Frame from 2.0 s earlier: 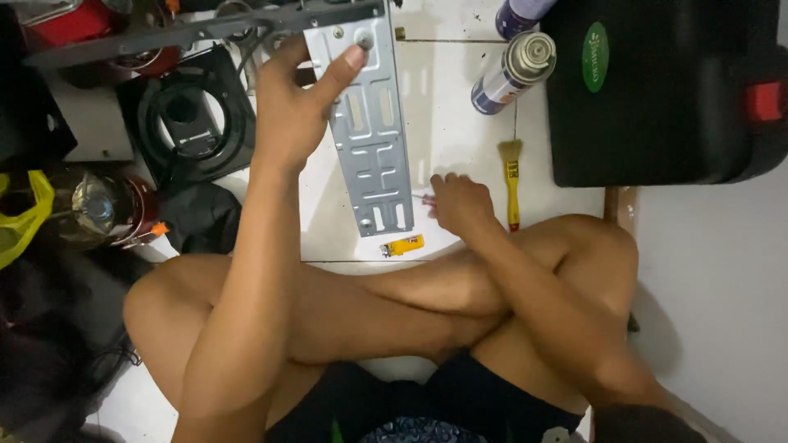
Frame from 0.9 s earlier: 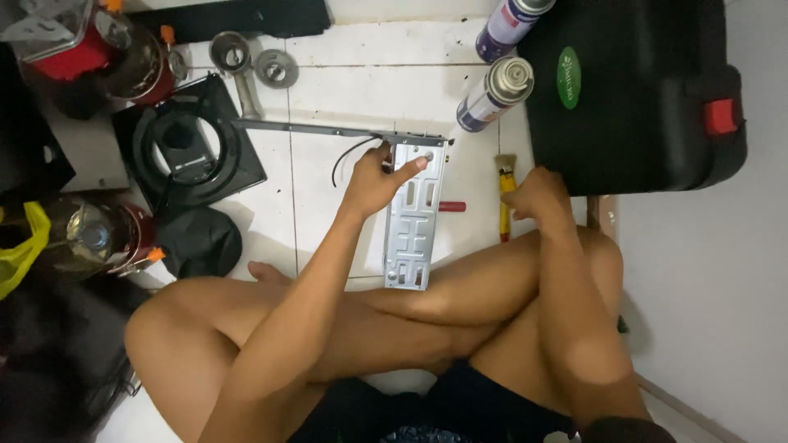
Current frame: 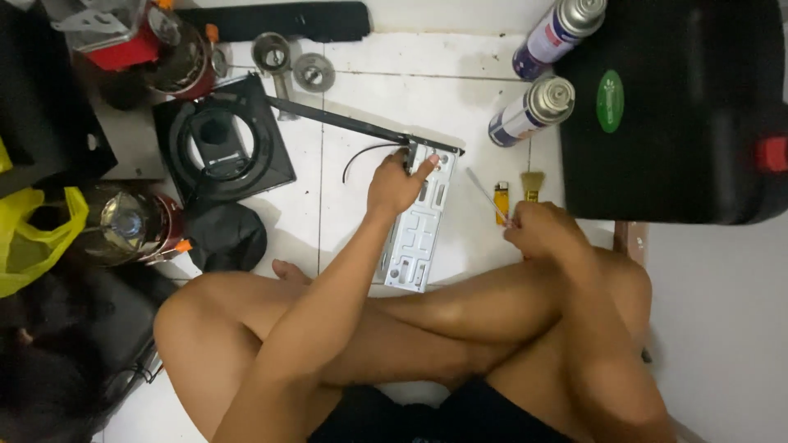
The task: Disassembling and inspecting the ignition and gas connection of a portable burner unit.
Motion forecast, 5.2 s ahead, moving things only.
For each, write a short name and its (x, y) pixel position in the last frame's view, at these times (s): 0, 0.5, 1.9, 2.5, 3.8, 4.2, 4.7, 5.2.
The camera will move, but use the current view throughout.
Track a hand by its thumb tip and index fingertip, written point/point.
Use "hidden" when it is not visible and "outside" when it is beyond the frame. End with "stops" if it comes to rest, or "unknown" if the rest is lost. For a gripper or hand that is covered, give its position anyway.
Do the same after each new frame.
red-handled screwdriver: (492, 203) (426, 188) (470, 185) (494, 237) (486, 230) (499, 232) (511, 210) (429, 79)
left hand: (434, 154)/(404, 153) (431, 153)/(406, 159) (281, 182)/(271, 186) (295, 199)/(285, 194) (281, 191)/(268, 197) (276, 198)/(270, 198) (365, 144)/(365, 139) (367, 143)/(368, 139)
right hand: (510, 234)/(520, 233) (461, 214)/(463, 210) (460, 193)/(462, 188) (464, 202)/(467, 196) (469, 200)/(473, 195) (468, 201)/(471, 195) (450, 202)/(443, 195) (447, 188)/(448, 185)

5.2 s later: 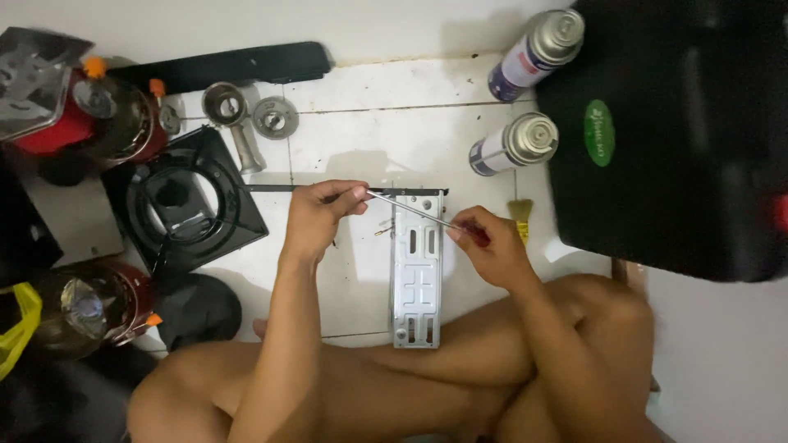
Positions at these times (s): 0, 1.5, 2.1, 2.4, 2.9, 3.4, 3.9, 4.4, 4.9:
red-handled screwdriver: (441, 221) (466, 209) (467, 211) (474, 207) (474, 208) (476, 210) (477, 208) (536, 199) (524, 201)
left hand: (362, 191)/(363, 185) (375, 202)/(380, 181) (377, 189)/(381, 180) (385, 193)/(387, 181) (385, 191)/(386, 180) (387, 193)/(388, 183) (391, 197)/(388, 181) (445, 214)/(429, 182) (451, 215)/(436, 182)
right hand: (452, 232)/(453, 228) (492, 217)/(507, 208) (492, 219)/(510, 208) (497, 218)/(520, 204) (500, 218)/(524, 207) (500, 220)/(524, 211) (502, 219)/(524, 209) (545, 201)/(593, 193) (528, 204)/(564, 188)

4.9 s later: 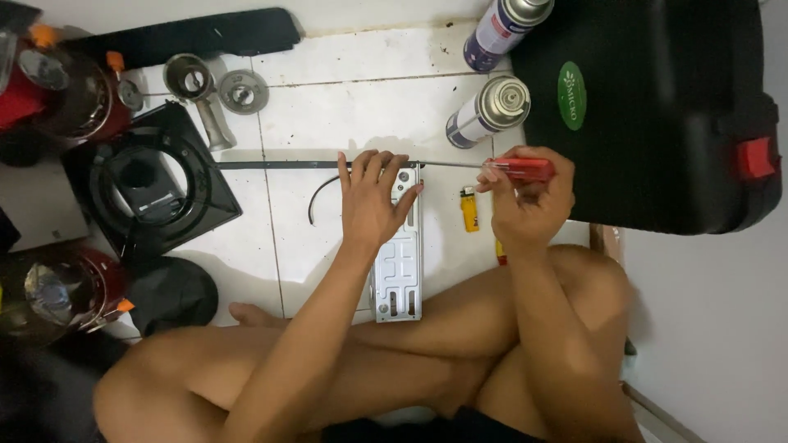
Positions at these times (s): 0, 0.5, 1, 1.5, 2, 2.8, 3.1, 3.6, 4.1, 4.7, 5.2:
red-handled screwdriver: (486, 166) (480, 167) (479, 168) (472, 169) (454, 170) (426, 172) hidden hidden hidden hidden hidden
right hand: (490, 168)/(525, 150) (486, 168)/(516, 151) (481, 170)/(511, 152) (467, 169)/(499, 153) (409, 152)/(433, 150) (449, 163)/(442, 139) (435, 148)/(453, 155) (432, 141)/(443, 157) (424, 157)/(430, 151) (446, 147)/(447, 158) (436, 168)/(435, 171)

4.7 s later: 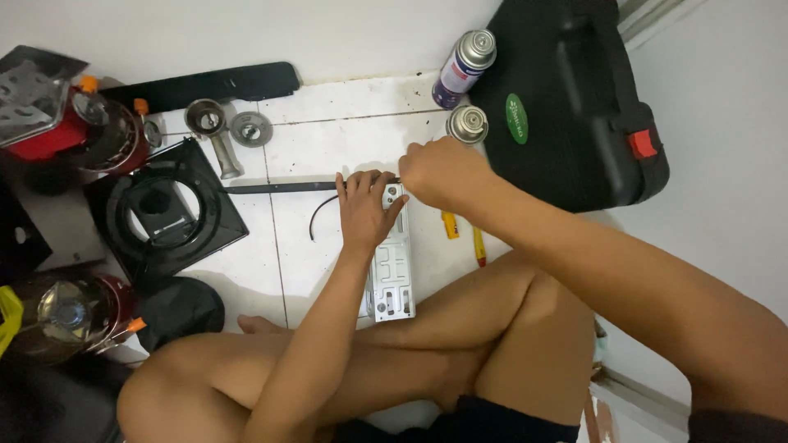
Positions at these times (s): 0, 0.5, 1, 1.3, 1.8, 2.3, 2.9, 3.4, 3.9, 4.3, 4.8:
left hand: (403, 200)/(391, 176) (403, 203)/(391, 179) (405, 200)/(394, 178) (409, 206)/(398, 183) (407, 204)/(395, 189) (403, 204)/(394, 194) (409, 202)/(397, 187) (407, 205)/(399, 187) (401, 204)/(397, 186) (403, 209)/(395, 198) (410, 201)/(395, 191)
right hand: (421, 161)/(422, 170) (414, 179)/(414, 182) (409, 166)/(413, 160) (418, 173)/(424, 182) (404, 188)/(417, 191) (423, 198)/(412, 193) (423, 178)/(418, 179) (412, 177)/(419, 181) (416, 191)/(420, 196) (407, 184)/(413, 184) (410, 178)/(417, 188)

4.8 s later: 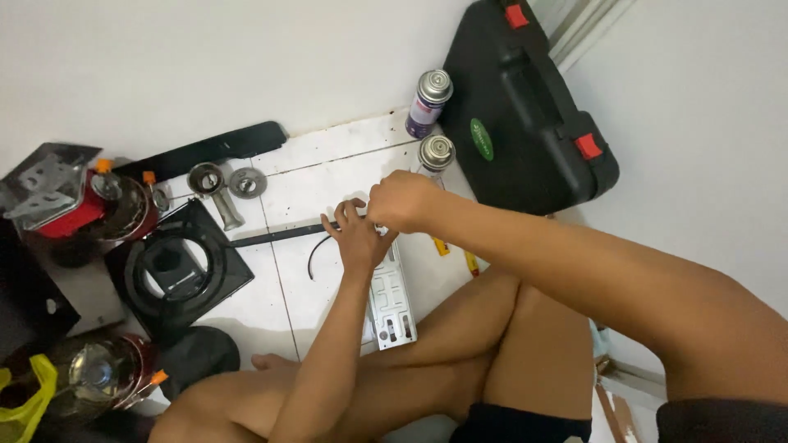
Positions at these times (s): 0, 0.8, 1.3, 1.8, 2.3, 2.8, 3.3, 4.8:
left hand: (395, 229)/(381, 221) (391, 231)/(378, 220) (390, 231)/(376, 220) (395, 226)/(374, 222) (389, 226)/(373, 218) (384, 232)/(375, 214) (384, 230)/(375, 219) (187, 251)/(187, 252)
right hand: (388, 207)/(395, 215) (395, 213)/(389, 203) (381, 213)/(382, 201) (399, 216)/(386, 202) (385, 213)/(382, 212) (385, 205)/(391, 208) (377, 208)/(384, 222) (439, 247)/(438, 250)

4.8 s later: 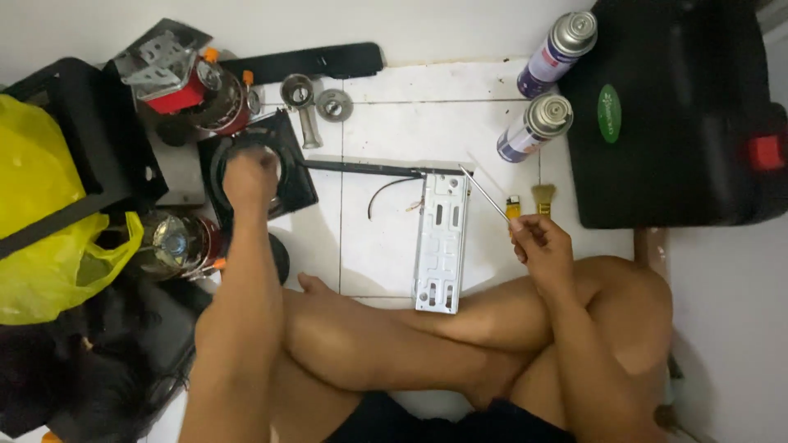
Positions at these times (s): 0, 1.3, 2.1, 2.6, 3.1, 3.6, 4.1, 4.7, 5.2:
red-handled screwdriver: (500, 212) (503, 218) (439, 252) (444, 257) (447, 254) (444, 249) stops
left hand: (271, 158)/(271, 160) (273, 166)/(274, 173) (375, 215)/(380, 211) (378, 211)/(387, 213) (385, 213)/(390, 213) (378, 211)/(389, 206) (382, 214)/(392, 213) (379, 208)/(386, 203) (381, 212)/(386, 209)
right hand: (515, 221)/(512, 224) (513, 221)/(512, 223) (451, 267)/(451, 261) (455, 269)/(454, 265) (456, 268)/(459, 257) (454, 262)/(455, 256) (457, 263)/(458, 253) stops

